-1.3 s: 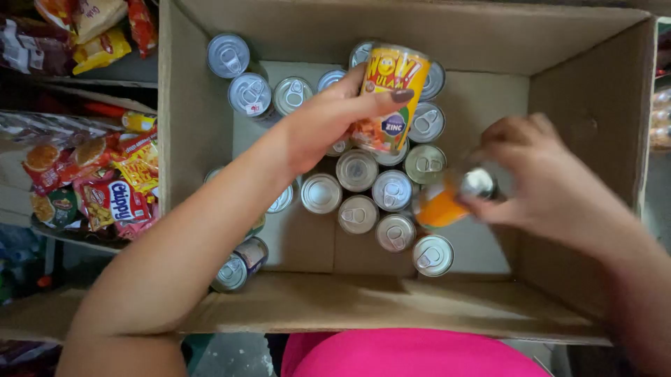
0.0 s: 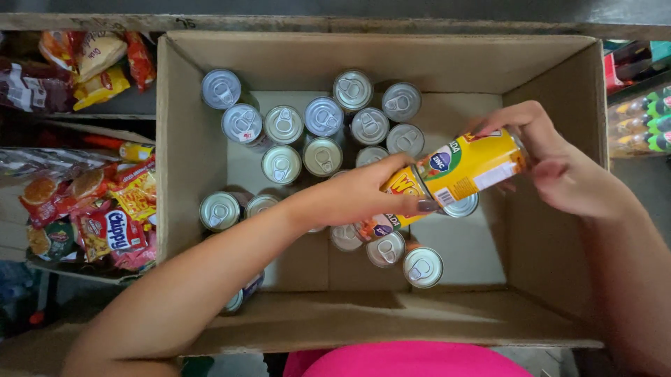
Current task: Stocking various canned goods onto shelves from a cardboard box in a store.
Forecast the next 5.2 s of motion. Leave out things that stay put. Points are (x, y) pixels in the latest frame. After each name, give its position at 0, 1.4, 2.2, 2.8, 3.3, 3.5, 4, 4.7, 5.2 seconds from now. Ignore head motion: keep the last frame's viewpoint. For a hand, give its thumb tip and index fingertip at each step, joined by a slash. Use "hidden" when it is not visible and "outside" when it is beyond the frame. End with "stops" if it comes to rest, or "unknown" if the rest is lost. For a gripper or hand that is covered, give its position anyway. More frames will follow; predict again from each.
yellow Wow Ulam Afritada can: (396, 204) (402, 177) (389, 101) (425, 86) outside outside outside outside outside
yellow Wow Ulam Afritada can: (469, 167) (497, 95) (421, 184) (427, 172) outside outside outside outside outside
left hand: (422, 208)/(418, 173) (433, 158)/(413, 121) (395, 93)/(376, 39) (431, 121)/(410, 37) outside outside outside outside outside
right hand: (531, 171)/(485, 129) (520, 109)/(500, 68) (432, 193)/(411, 147) (442, 179)/(422, 132) outside outside outside outside outside

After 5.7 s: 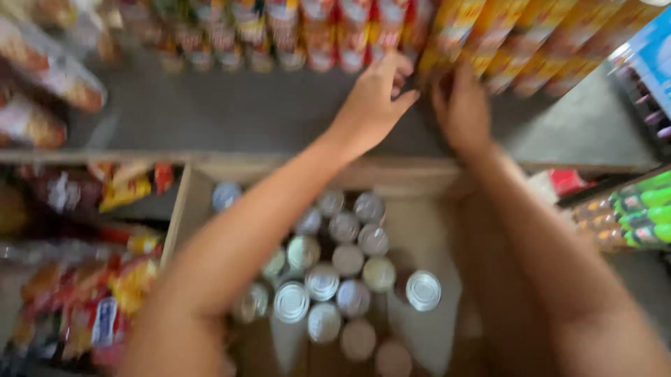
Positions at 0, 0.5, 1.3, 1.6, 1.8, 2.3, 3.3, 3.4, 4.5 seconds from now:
orange Argentina can: (322, 282) (322, 282) (332, 280) (321, 265) (337, 272) (439, 205) (417, 241) stops
yellow Wow Ulam Caldereta can: (324, 323) (324, 323) (324, 323) (324, 323) (324, 323) (324, 323) (310, 297) (309, 292) (331, 229)
yellow Wow Ulam Menudo can: (393, 358) (393, 358) (393, 358) (393, 358) (393, 358) (393, 358) (376, 364) (375, 362) (368, 231)
left hand: (416, 93)/(407, 68) (310, 280)/(323, 247) (307, 299)/(322, 257) (303, 281)/(302, 241) (315, 260)/(302, 234) (329, 319)/(306, 272) (295, 296)/(274, 269) (298, 288)/(272, 266) (337, 243)/(305, 210)
right hand: (436, 82)/(457, 58) (371, 272)/(353, 243) (375, 293)/(356, 236) (365, 267)/(349, 228) (363, 263)/(344, 239) (435, 237)/(435, 196) outside/(397, 357) outside/(394, 363) (365, 257)/(369, 208)

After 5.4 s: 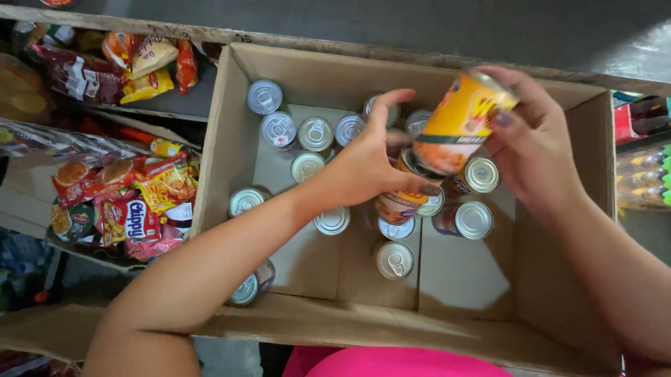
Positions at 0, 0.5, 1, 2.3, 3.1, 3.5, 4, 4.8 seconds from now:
yellow Wow Ulam Caldereta can: (407, 191) (405, 185) (438, 132) (474, 7) outside outside outside hidden
yellow Wow Ulam Menudo can: (461, 124) (449, 121) (470, 26) outside outside outside outside hidden
yellow Wow Ulam Afritada can: (394, 260) (394, 260) (394, 260) (394, 260) (394, 260) (394, 260) (394, 260) (400, 273)
left hand: (431, 191)/(409, 94) (427, 180)/(427, 134) (450, 117)/(447, 60) (490, 19)/outside outside outside outside (393, 263)/(422, 265)
right hand: (498, 113)/(484, 71) (506, 99)/(464, 76) (461, 138)/(464, 81) (466, 30)/outside outside outside outside (456, 215)/(441, 182)

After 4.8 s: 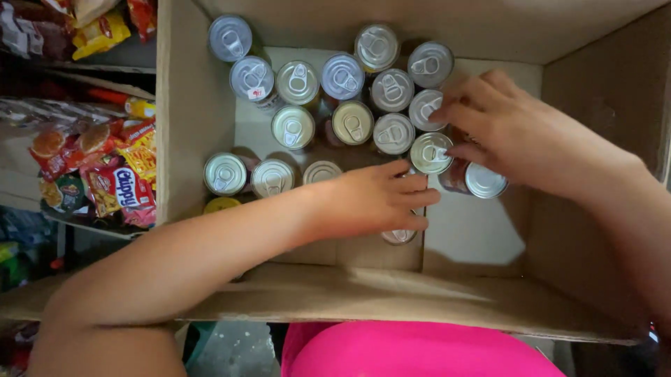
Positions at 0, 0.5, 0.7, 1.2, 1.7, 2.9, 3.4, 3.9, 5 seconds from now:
orange Argentina can: (495, 116) (495, 116) (495, 116) (495, 116) (495, 116) (491, 86) (535, 74) stops
yellow Wow Ulam Afritada can: (398, 228) (375, 175) (334, 112) (344, 82) (337, 85) (277, 23) (284, 26) (289, 18) (451, 83)
green Young's Town can: (431, 153) (431, 153) (431, 153) (431, 153) (431, 153) (431, 153) (431, 153) (449, 148) (416, 167)
red-orange can with silver pull-tab lid: (397, 176) (392, 180) (390, 182) (402, 214) (405, 239) stops
left hand: (388, 223)/(419, 223) (351, 188)/(368, 121) (318, 105)/(332, 54) (328, 74)/(318, 12) (312, 69)/(297, 20) outside outside outside (304, 120)/(284, 57)
right hand: (458, 164)/(440, 124) (432, 196)/(419, 171) (406, 215)/(360, 188) (421, 241)/(373, 220) (466, 132)/(470, 89) (503, 93)/(533, 56) (407, 183)/(403, 105) (466, 165)/(475, 45) (450, 122)/(435, 100)

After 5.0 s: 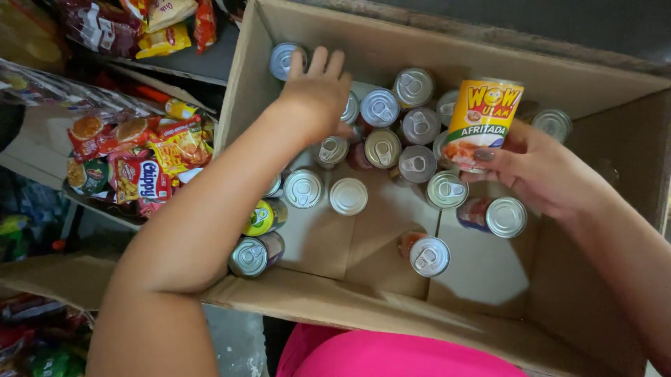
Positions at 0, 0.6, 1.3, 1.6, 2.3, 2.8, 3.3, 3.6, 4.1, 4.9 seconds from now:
yellow Wow Ulam Afritada can: (481, 126) (487, 118) (491, 126) (496, 120) (539, 93) (499, 155) (479, 80) hidden hidden hidden
yellow mushroom can: (347, 107) (369, 84) (345, 66) (352, 91) stops
left hand: (347, 136)/(341, 81) (353, 35)/(319, 63) (370, 78)/(336, 29) (353, 94)/(335, 45) (338, 189)/(324, 152) (482, 206)/(501, 91) (477, 91)/(483, 17) unknown
right hand: (480, 155)/(467, 136) (488, 142)/(470, 128) (485, 163)/(478, 136) (488, 158)/(480, 131) (513, 131)/(512, 103) (482, 186)/(505, 113) unknown

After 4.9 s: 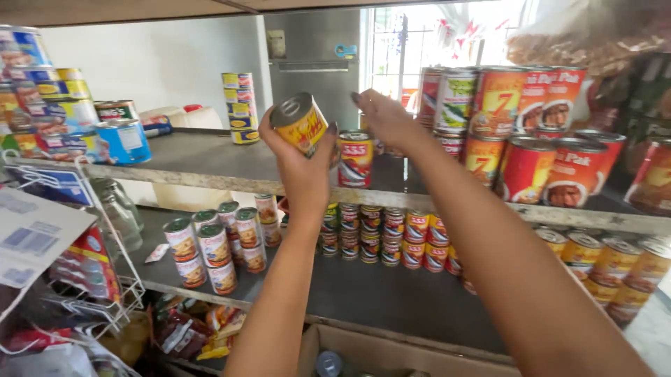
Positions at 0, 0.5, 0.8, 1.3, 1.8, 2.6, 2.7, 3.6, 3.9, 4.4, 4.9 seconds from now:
yellow Wow Ulam Afritada can: (304, 126) (304, 129) (306, 133) (304, 131) (391, 267) outside outside outside outside outside outside
yellow Wow Ulam Mechado can: (366, 130) (366, 130) (363, 123) (363, 87) (396, 220) outside outside outside outside outside (494, 362)
yellow Wow Ulam can: (393, 135) (393, 135) (390, 149) (385, 114) hidden hidden hidden hidden hidden hidden hidden
left hand: (332, 131)/(281, 108) (325, 129)/(285, 110) (325, 130)/(289, 113) (326, 131)/(289, 111) (407, 310)/(367, 235) outside/(419, 368) outside/(422, 373) outside outside outside outside
right hand: (354, 100)/(361, 109) (368, 136)/(365, 111) (365, 138)/(365, 111) (384, 90)/(388, 59) unknown

